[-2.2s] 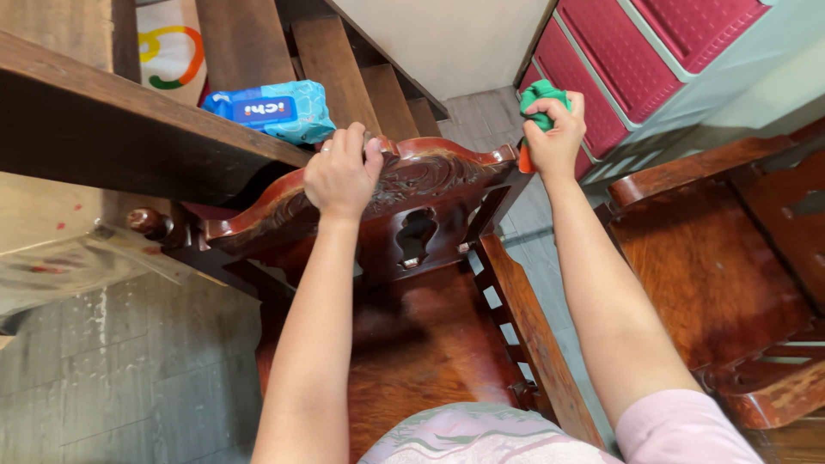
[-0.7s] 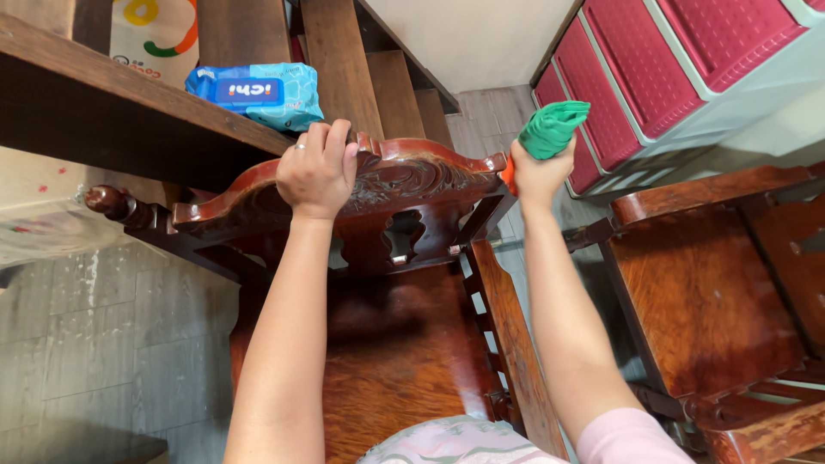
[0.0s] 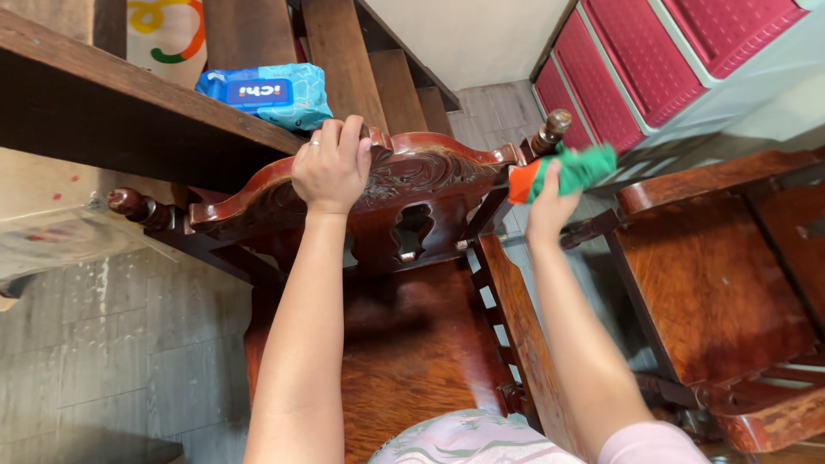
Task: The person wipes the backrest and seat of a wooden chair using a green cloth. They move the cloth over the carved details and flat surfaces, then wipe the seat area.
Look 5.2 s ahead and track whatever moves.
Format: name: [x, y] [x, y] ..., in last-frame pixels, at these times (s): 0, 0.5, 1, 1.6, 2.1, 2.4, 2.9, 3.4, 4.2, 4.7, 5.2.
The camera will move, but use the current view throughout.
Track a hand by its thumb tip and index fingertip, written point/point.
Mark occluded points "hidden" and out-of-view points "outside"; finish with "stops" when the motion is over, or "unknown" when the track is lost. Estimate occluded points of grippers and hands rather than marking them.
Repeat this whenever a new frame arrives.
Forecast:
green and orange cloth: [565, 173] [486, 135] [485, 142] [470, 213] [486, 143] [455, 141] [398, 129] [417, 145] [417, 136] [400, 130] [413, 144]
left hand: [368, 135]/[358, 118] [369, 134]/[359, 117] [367, 132]/[358, 116] [366, 134]/[356, 117] [371, 138]/[362, 120] [372, 138]/[362, 120] [373, 139]/[358, 120] [374, 142]/[360, 119] [375, 142]/[362, 120] [374, 142]/[361, 128] [374, 151]/[363, 138]
right hand: [550, 163]/[560, 154] [496, 158]/[515, 112] [495, 161]/[505, 117] [472, 219]/[488, 194] [470, 139]/[485, 125] [459, 133]/[457, 129] [386, 129]/[396, 128] [413, 119]/[426, 136] [401, 110]/[416, 133] [385, 98]/[402, 118] [403, 115]/[421, 132]

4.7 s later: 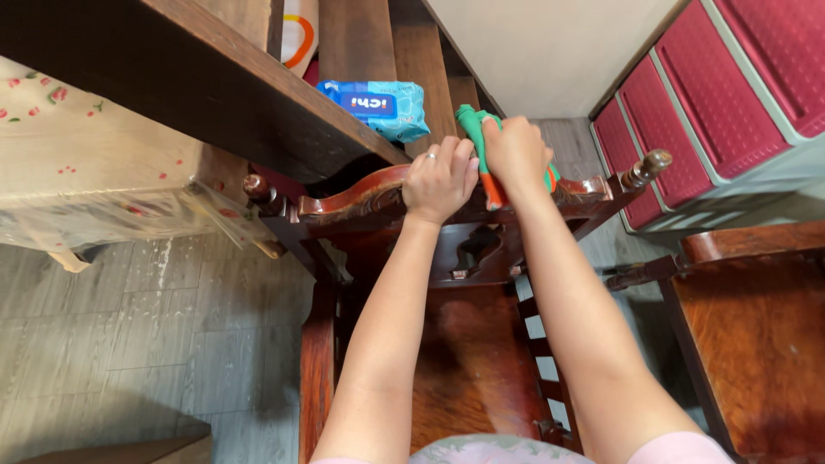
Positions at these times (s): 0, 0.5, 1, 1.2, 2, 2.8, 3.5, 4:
green and orange cloth: [492, 147] [498, 162] [497, 161] [500, 173] [348, 158] [337, 170] [401, 160] [423, 163]
left hand: [474, 155]/[466, 140] [469, 163]/[464, 150] [469, 155]/[463, 138] [470, 165]/[463, 138] [386, 185]/[383, 171] [355, 177]/[357, 166] [432, 181]/[421, 153] [449, 197]/[446, 149]
right hand: [486, 116]/[495, 136] [496, 134]/[506, 151] [498, 160]/[506, 150] [513, 169]/[503, 164] [495, 149]/[513, 129] [472, 157]/[480, 146] [468, 165]/[472, 149] [476, 171]/[484, 152]

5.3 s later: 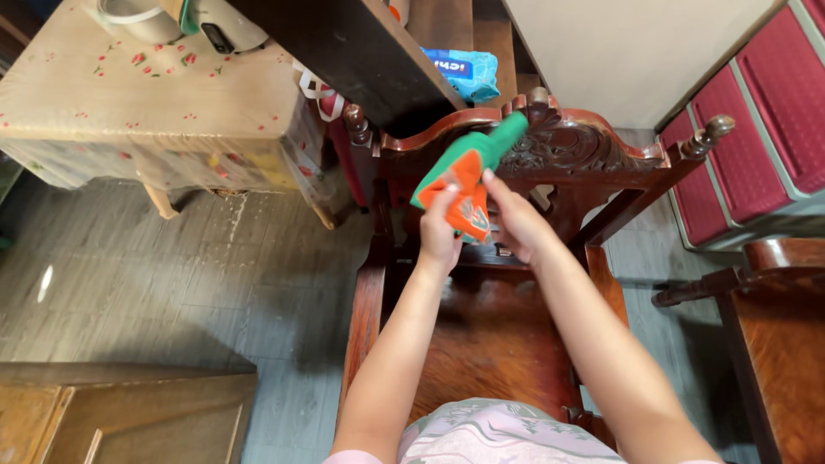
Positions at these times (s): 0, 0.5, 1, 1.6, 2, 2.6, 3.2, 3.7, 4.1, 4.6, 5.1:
green and orange cloth: [467, 174] [522, 218] [452, 171] [483, 127] [484, 125] [481, 128] [452, 139] [408, 149] [404, 136] [404, 140] [405, 144]
left hand: [448, 189]/[457, 176] [460, 223]/[437, 200] [452, 175]/[442, 152] [486, 156]/[497, 106] [501, 146]/[492, 105] [481, 145]/[488, 109] [464, 118]/[454, 116] [423, 143]/[410, 135] [409, 134]/[397, 120] [413, 140]/[404, 126] [411, 145]/[405, 128]
right hand: [493, 182]/[475, 196] [522, 220]/[523, 200] [527, 156]/[520, 143] [536, 101]/[534, 90] [537, 99]/[536, 89] [535, 100]/[535, 90] [537, 104]/[535, 92] [540, 103]/[538, 92] stops

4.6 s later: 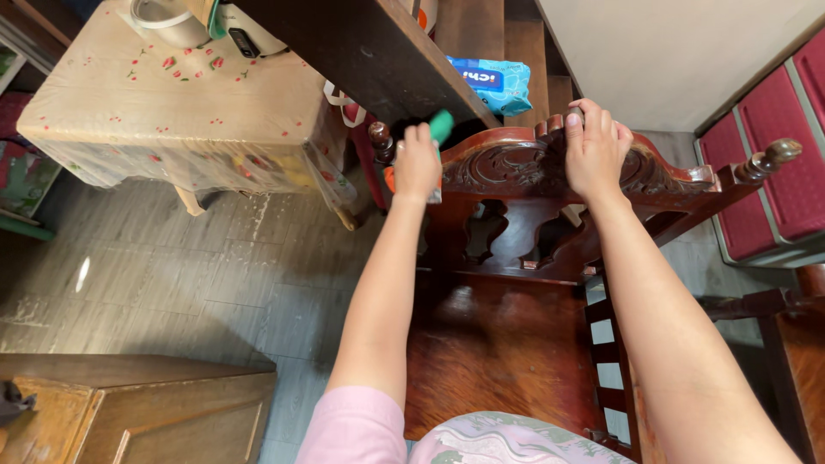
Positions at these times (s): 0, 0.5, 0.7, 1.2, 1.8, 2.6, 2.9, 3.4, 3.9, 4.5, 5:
green and orange cloth: [425, 146] [426, 150] [424, 152] [428, 143] [437, 138] [431, 139] [426, 137] [421, 134] [485, 138] [459, 153] [439, 161]
left hand: [434, 145]/[426, 131] [432, 151]/[427, 133] [431, 153]/[426, 135] [444, 150]/[444, 124] [443, 139]/[443, 121] [440, 138]/[438, 127] [426, 134]/[424, 118] [419, 134]/[419, 119] [485, 134]/[490, 112] [487, 178]/[476, 126] [459, 183]/[454, 137]

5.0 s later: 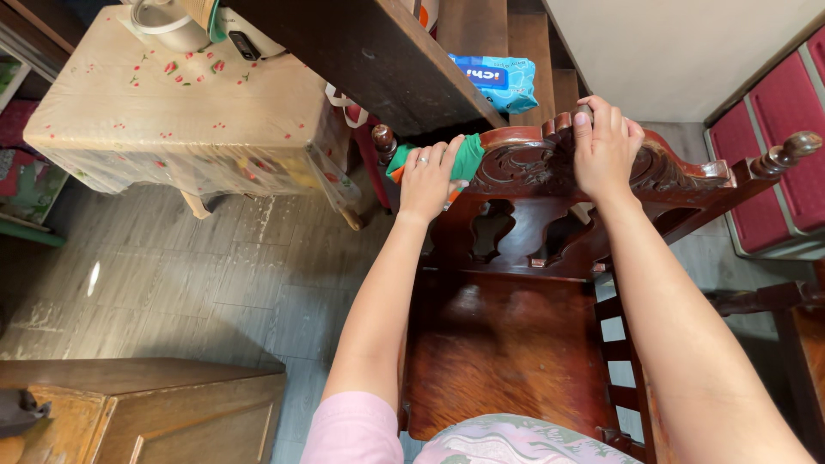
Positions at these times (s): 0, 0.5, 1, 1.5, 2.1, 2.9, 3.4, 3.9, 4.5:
green and orange cloth: [443, 160] [467, 151] [454, 165] [472, 183] [461, 147] [444, 181] [371, 134] [393, 123] [397, 125]
left hand: [464, 181]/[458, 136] [491, 168]/[484, 123] [486, 174]/[465, 140] [497, 175]/[461, 164] [472, 164]/[488, 132] [451, 174]/[421, 174] [373, 144]/[364, 133] [410, 147]/[372, 104] [416, 143]/[382, 124]

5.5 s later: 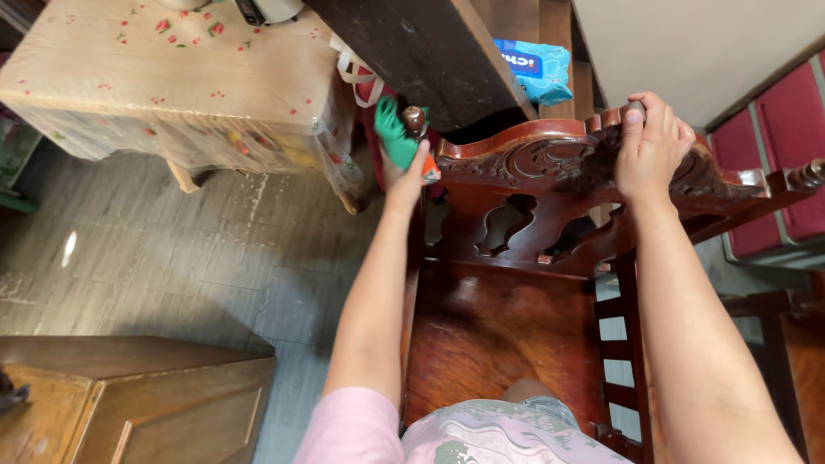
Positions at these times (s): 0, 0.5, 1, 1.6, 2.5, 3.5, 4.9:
green and orange cloth: [401, 138] [422, 122] [530, 130] [531, 140] [526, 146] [556, 174] [595, 179]
left hand: [427, 145]/[399, 129] [455, 144]/[419, 116] [548, 143]/[536, 115] [549, 157]/[536, 118] [543, 168]/[557, 133] [515, 120]/[511, 134] [512, 118]/[509, 131]
right hand: [636, 111]/[634, 96] [608, 114]/[611, 99] [595, 123]/[606, 103] [592, 129]/[606, 108] [561, 193]/[591, 169] [547, 202]/[556, 168] [586, 206]/[604, 167]

